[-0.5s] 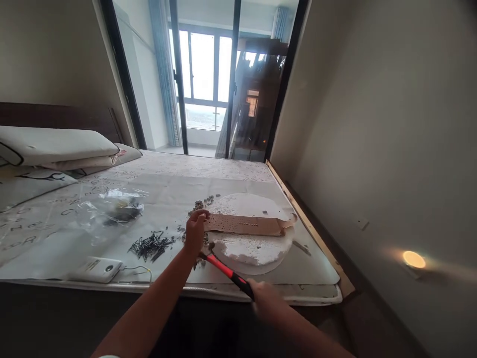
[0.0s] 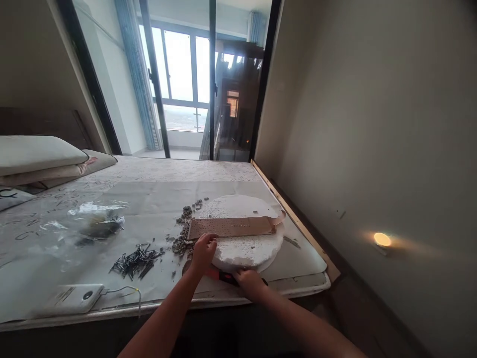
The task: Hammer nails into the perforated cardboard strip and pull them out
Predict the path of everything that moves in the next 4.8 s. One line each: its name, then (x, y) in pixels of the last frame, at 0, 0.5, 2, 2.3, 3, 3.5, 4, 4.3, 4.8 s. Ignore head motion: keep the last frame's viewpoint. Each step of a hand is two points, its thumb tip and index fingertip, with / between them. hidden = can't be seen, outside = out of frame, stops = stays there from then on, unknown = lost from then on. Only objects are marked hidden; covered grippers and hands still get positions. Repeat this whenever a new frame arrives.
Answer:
left hand: (214, 241)/(219, 238) (236, 243)/(240, 240) (235, 242)/(237, 234) (237, 243)/(239, 235) stops
right hand: (239, 285)/(233, 276) (251, 230)/(250, 233) (246, 227)/(246, 225) unknown

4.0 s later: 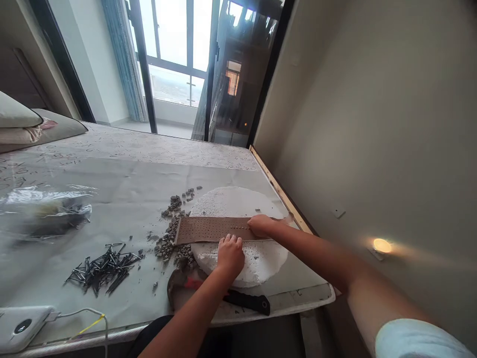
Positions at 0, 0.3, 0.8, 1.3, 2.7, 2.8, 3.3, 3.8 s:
left hand: (240, 250)/(242, 242) (240, 250)/(241, 242) (240, 250)/(242, 242) (242, 249)/(243, 243) (244, 238)/(245, 243) (243, 238)/(244, 245) (243, 244)/(243, 249) (240, 245)/(241, 247)
right hand: (254, 231)/(254, 231) (254, 231)/(250, 229) (254, 231)/(253, 229) (254, 230)/(252, 226) (246, 234)/(245, 236) (249, 227)/(248, 228) (255, 230)/(252, 232) (252, 231)/(247, 230)

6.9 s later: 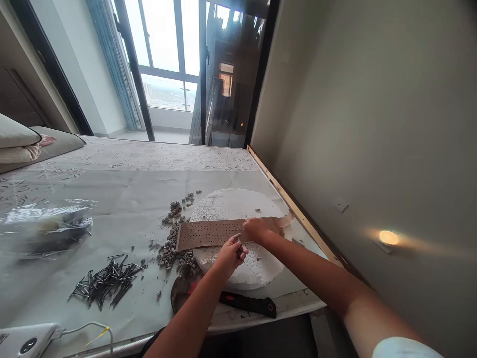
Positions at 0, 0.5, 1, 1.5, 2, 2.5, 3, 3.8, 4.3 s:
right hand: (251, 231)/(248, 231) (249, 233)/(245, 233) (249, 232)/(246, 232) (246, 233)/(245, 233) (246, 241)/(247, 237) (251, 235)/(250, 235) stops

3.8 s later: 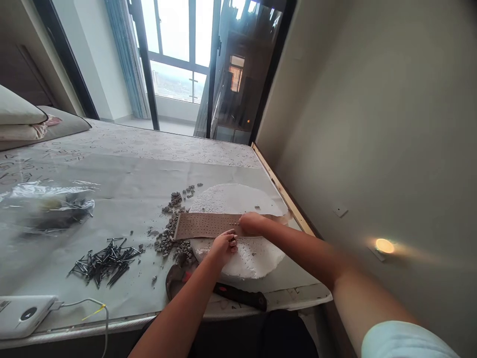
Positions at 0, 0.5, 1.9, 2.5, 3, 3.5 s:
right hand: (247, 231)/(245, 230) (248, 230)/(249, 229) (247, 226)/(250, 228) (250, 227)/(250, 229) (249, 223)/(247, 224) (250, 219)/(251, 223)

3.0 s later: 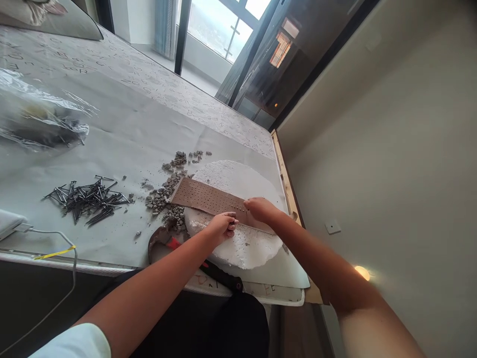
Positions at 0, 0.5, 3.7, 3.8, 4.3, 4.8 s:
small bunch of dark nails: (230, 224) (232, 223) (250, 222) (238, 230) (232, 225) (232, 225)
left hand: (237, 224)/(237, 215) (239, 221)/(238, 214) (254, 205)/(261, 203) (247, 215)/(248, 212) (242, 218)/(238, 214) (241, 218)/(237, 214)
right hand: (252, 211)/(249, 211) (257, 207)/(255, 211) (298, 222)/(288, 211) (270, 215)/(266, 212) (245, 212)/(244, 212) (246, 215)/(243, 213)

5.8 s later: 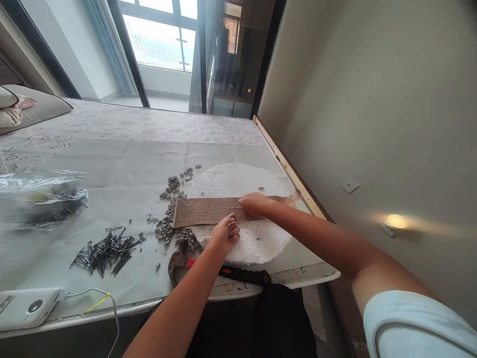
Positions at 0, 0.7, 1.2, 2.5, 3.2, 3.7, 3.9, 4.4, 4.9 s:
dark metal nail: (240, 207) (242, 196) hidden hidden hidden hidden hidden hidden hidden
right hand: (246, 208)/(244, 207) (247, 197)/(244, 197) (237, 208)/(235, 210) (237, 197)/(235, 199) (240, 212)/(240, 212) (239, 210)/(238, 210) stops

